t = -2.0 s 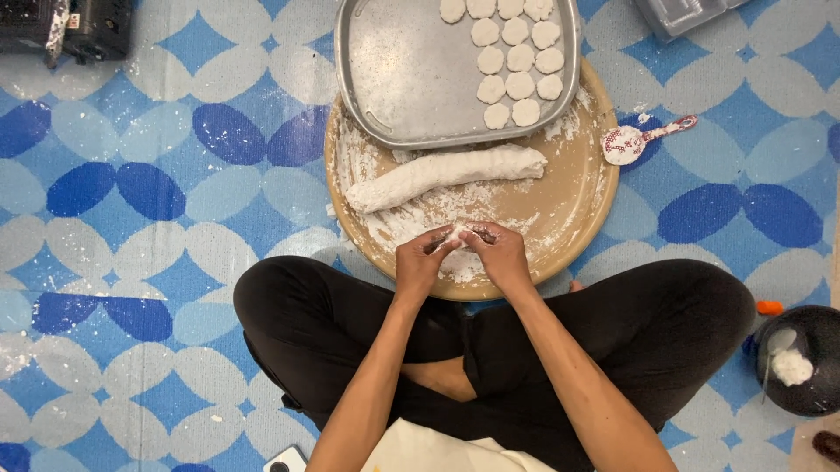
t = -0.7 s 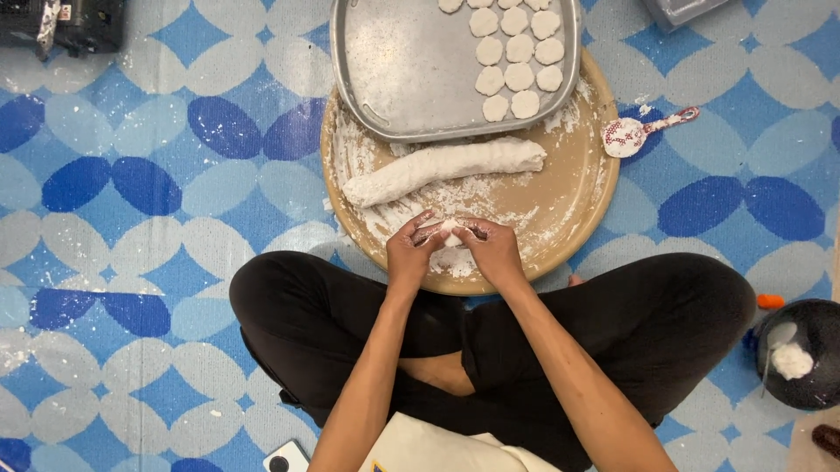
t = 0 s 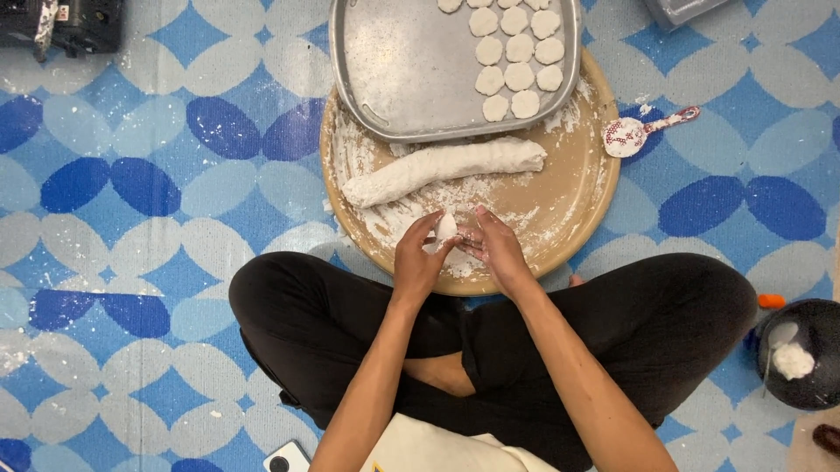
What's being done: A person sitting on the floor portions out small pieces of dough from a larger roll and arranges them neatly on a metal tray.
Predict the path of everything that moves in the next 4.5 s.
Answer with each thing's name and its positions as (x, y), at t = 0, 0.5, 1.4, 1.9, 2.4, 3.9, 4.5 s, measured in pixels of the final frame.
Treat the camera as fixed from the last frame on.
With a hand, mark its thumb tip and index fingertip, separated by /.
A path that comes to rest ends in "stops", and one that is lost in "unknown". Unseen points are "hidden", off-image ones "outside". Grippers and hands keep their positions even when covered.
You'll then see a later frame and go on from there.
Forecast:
small white dough piece: (446, 227) (448, 230) (444, 227) (437, 234) (442, 224) (471, 207) (435, 221)
left hand: (461, 240)/(444, 212) (468, 252)/(442, 210) (432, 229)/(431, 213) (433, 222)/(434, 227) (450, 239)/(439, 223) (409, 210)/(446, 214) (439, 232)/(429, 213)
right hand: (487, 208)/(474, 214) (491, 206)/(473, 217) (446, 238)/(445, 222) (437, 254)/(446, 216) (440, 264)/(443, 219) (474, 216)/(467, 204) (443, 256)/(439, 225)

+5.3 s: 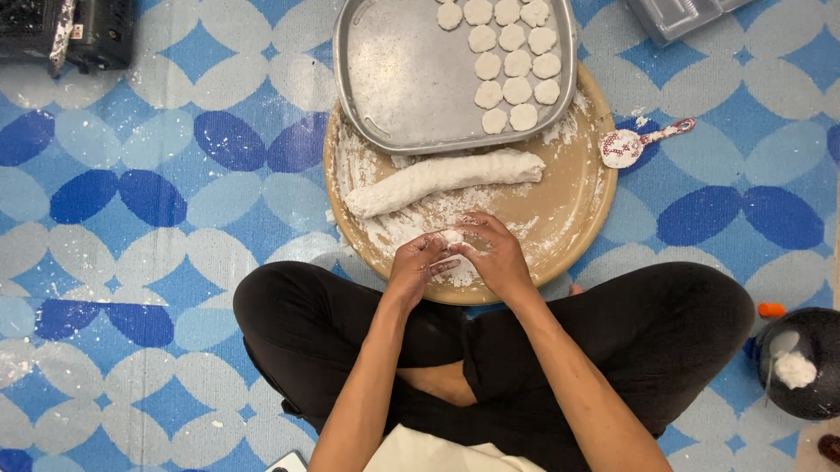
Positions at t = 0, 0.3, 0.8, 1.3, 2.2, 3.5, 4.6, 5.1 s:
left hand: (440, 237)/(445, 238) (436, 232)/(440, 228) (448, 247)/(451, 236) (450, 247)/(436, 221) (435, 239)/(428, 223) (447, 242)/(441, 232) (439, 236)/(433, 225) (445, 244)/(426, 224)
right hand: (453, 251)/(456, 231) (445, 263)/(452, 219) (454, 252)/(449, 235) (463, 245)/(458, 227) (471, 236)/(473, 216) (464, 240)/(466, 228) (462, 249)/(469, 212) (460, 253)/(462, 206)

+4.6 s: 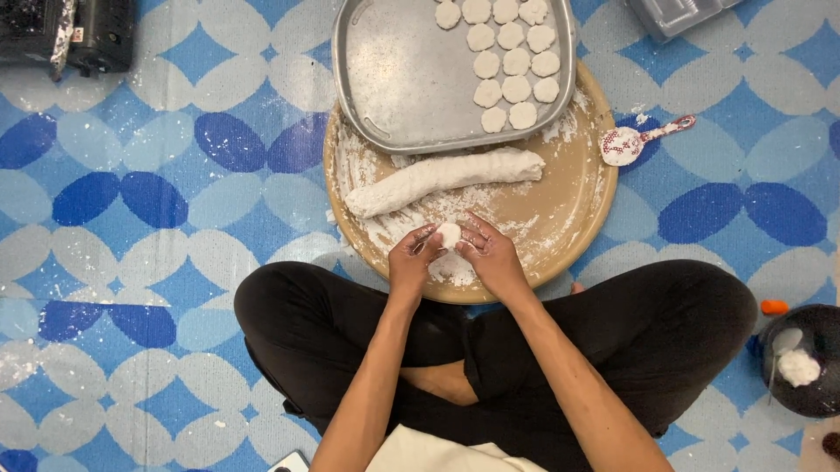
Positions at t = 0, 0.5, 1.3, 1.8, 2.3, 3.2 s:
left hand: (440, 237)/(434, 226) (446, 245)/(427, 225) (450, 248)/(430, 223) (448, 248)/(432, 226) (444, 245)/(439, 228) (456, 249)/(445, 225)
right hand: (463, 249)/(470, 213) (461, 254)/(462, 206) (472, 237)/(469, 223) (462, 242)/(464, 229) (451, 247)/(455, 231) (475, 228)/(476, 220)

